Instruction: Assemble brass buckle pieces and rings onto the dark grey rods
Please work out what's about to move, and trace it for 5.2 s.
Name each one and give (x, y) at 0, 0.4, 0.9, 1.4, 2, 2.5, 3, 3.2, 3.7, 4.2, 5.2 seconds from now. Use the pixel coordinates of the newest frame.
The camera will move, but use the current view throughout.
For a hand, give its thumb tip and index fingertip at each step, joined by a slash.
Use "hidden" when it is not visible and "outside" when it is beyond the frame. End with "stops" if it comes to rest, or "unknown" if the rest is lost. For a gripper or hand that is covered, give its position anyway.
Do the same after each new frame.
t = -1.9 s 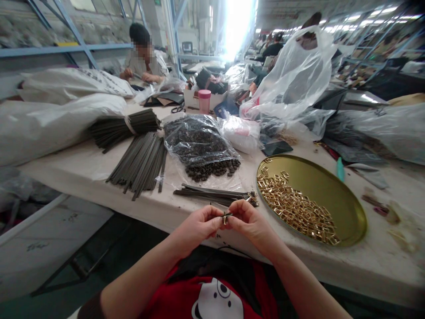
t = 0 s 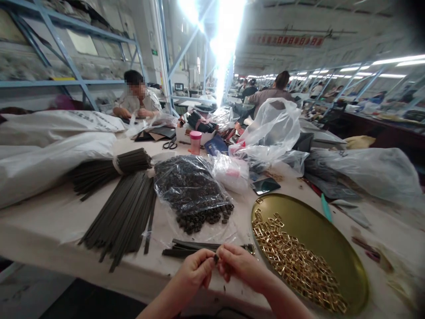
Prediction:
dark grey strap with brass buckle: (216, 259) (213, 234) (218, 230) (226, 238) (220, 242) (221, 243) (223, 252) (224, 256) (225, 275) (230, 267) (229, 263)
small dark keeper ring: hidden hidden (229, 225) (230, 237) hidden hidden hidden hidden hidden hidden hidden
left hand: (217, 257)/(219, 267) (221, 226)/(221, 238) (226, 223)/(224, 236) (229, 240)/(225, 255) (219, 244)/(224, 245) (221, 250)/(221, 227) (221, 263)/(221, 229) (224, 263)/(221, 234) (228, 267)/(228, 271) (231, 275)/(228, 271) (227, 268)/(223, 265)
right hand: (219, 245)/(219, 256) (224, 220)/(222, 223) (232, 221)/(227, 228) (232, 231)/(226, 237) (221, 242)/(223, 245) (229, 239)/(223, 245) (223, 257)/(216, 249) (226, 260)/(221, 252) (231, 266)/(231, 266) (229, 268)/(230, 261) (234, 260)/(226, 260)

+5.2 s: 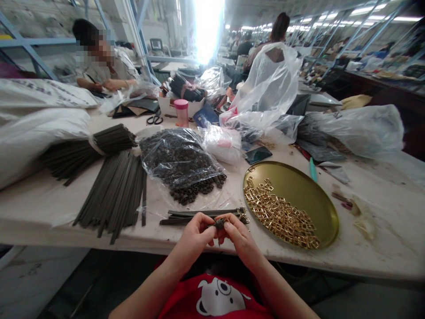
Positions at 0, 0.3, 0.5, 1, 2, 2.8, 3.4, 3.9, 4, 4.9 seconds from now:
dark grey strap with brass buckle: (220, 225) (218, 222) (217, 222) (216, 225) (219, 226) (215, 232) (217, 236) (215, 235) (215, 236) (213, 245)
left hand: (217, 229)/(214, 227) (213, 228)/(211, 225) (214, 227)/(211, 224) (213, 232)/(217, 224) (218, 232)/(220, 228) (215, 238)/(219, 226) (212, 237)/(215, 234) (215, 237)/(213, 238) (215, 237)/(213, 238) (213, 246)/(213, 247)
right hand: (224, 223)/(217, 223) (227, 220)/(220, 226) (227, 218)/(221, 224) (224, 221)/(222, 224) (221, 224)/(228, 229) (220, 238)/(217, 233) (222, 236)/(221, 235) (219, 231)/(220, 236) (218, 232)/(220, 236) (217, 242)/(209, 231)

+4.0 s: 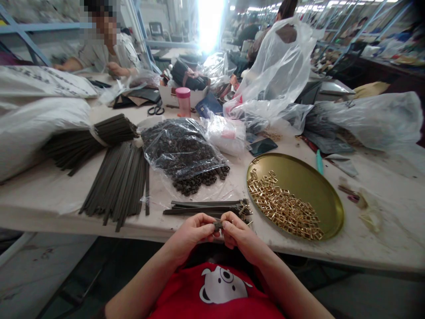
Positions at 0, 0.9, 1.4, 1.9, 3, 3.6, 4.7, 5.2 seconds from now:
dark grey strap with brass buckle: (218, 225) (216, 234) (218, 233) hidden hidden hidden hidden hidden
bunch of buckled grey straps: (207, 208) (207, 208) (207, 208) (215, 214) outside hidden hidden hidden
left hand: (218, 226)/(216, 227) (216, 234)/(216, 236) (223, 240)/(221, 251) (207, 212)/(211, 208) unknown
right hand: (222, 221)/(223, 226) (220, 231)/(212, 221) (221, 237)/(213, 227) (230, 200)/(230, 203) outside unknown

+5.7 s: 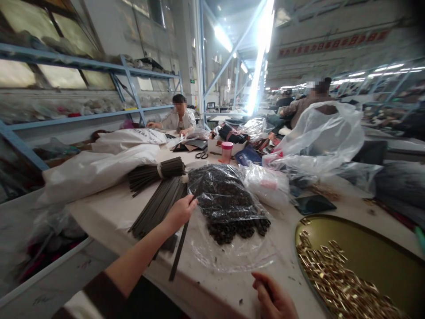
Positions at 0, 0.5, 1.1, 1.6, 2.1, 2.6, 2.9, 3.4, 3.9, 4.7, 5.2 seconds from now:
dark grey strap: (182, 237) outside outside outside (274, 285) (236, 277) (223, 280) (228, 303) (245, 314) (264, 316) (279, 298)
small dark keeper ring: hidden hidden hidden hidden hidden hidden hidden (273, 262) (272, 297) (279, 303) hidden
left hand: (198, 204)/(197, 208) outside outside outside (218, 269)/(213, 269) (251, 255)/(246, 250) (248, 258)/(248, 265) (250, 282)/(255, 283) (258, 295)/(255, 306) outside (270, 297)/(265, 287)
right hand: (256, 279)/(251, 274) (285, 287)/(286, 318) (286, 292)/outside (280, 298)/outside (364, 309)/outside (273, 258)/(272, 264) (261, 231)/(262, 233) (275, 263)/(273, 262) (276, 297)/(275, 294) (278, 307)/(274, 298) (266, 307)/(259, 297)

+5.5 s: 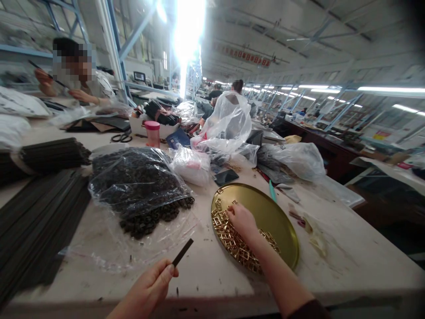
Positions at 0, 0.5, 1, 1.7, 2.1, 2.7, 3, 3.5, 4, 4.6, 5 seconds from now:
dark grey strap: (177, 259) (181, 264) (176, 267) (168, 272) (169, 266) (171, 276) (169, 287) (178, 278) (178, 288) (178, 276) (180, 274)
brass buckle: hidden hidden (211, 237) (178, 264) (186, 254) (177, 273) (173, 286) (173, 289) (172, 293) (171, 291) (172, 283)
left hand: (175, 264)/(175, 278) (181, 270)/(179, 284) (173, 278)/(176, 289) (175, 273)/(177, 277) (165, 271)/(167, 287) (167, 284)/(174, 289) (175, 294)/(176, 298) (173, 290)/(170, 302) (175, 295)/(167, 304) (172, 295)/(166, 307) (172, 288)/(165, 297)
right hand: (226, 214)/(225, 217) (224, 211)/(225, 209) (210, 229)/(212, 231) (178, 266)/(177, 261) (189, 256)/(190, 250) (179, 275)/(179, 260) (175, 281)/(176, 283) (179, 275)/(178, 285) (178, 289)/(179, 294) (174, 278)/(175, 288) (175, 280)/(176, 284)

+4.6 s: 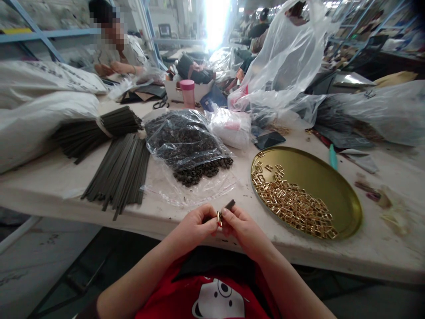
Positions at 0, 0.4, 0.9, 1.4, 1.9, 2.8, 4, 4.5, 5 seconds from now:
dark grey strap: (224, 211) (225, 210) (222, 219) (224, 220) (225, 223) (223, 228) (229, 231) (208, 199) (210, 192)
brass buckle: (219, 219) (219, 214) (218, 221) (218, 223) (223, 222) (225, 226) hidden hidden hidden
left hand: (220, 221)/(216, 227) (219, 217)/(215, 222) (216, 221)/(212, 226) (218, 223)/(213, 226) (225, 223)/(218, 226) (225, 232)/(223, 237) (230, 236)/(241, 231) (212, 196)/(214, 201) (210, 192)/(213, 198)
right hand: (222, 210)/(222, 218) (222, 212)/(222, 216) (232, 223)/(221, 221) (232, 222)/(218, 220) (229, 227)/(226, 224) (228, 230)/(228, 226) (221, 236)/(218, 234) (219, 173)/(215, 173) (217, 188)/(219, 191)

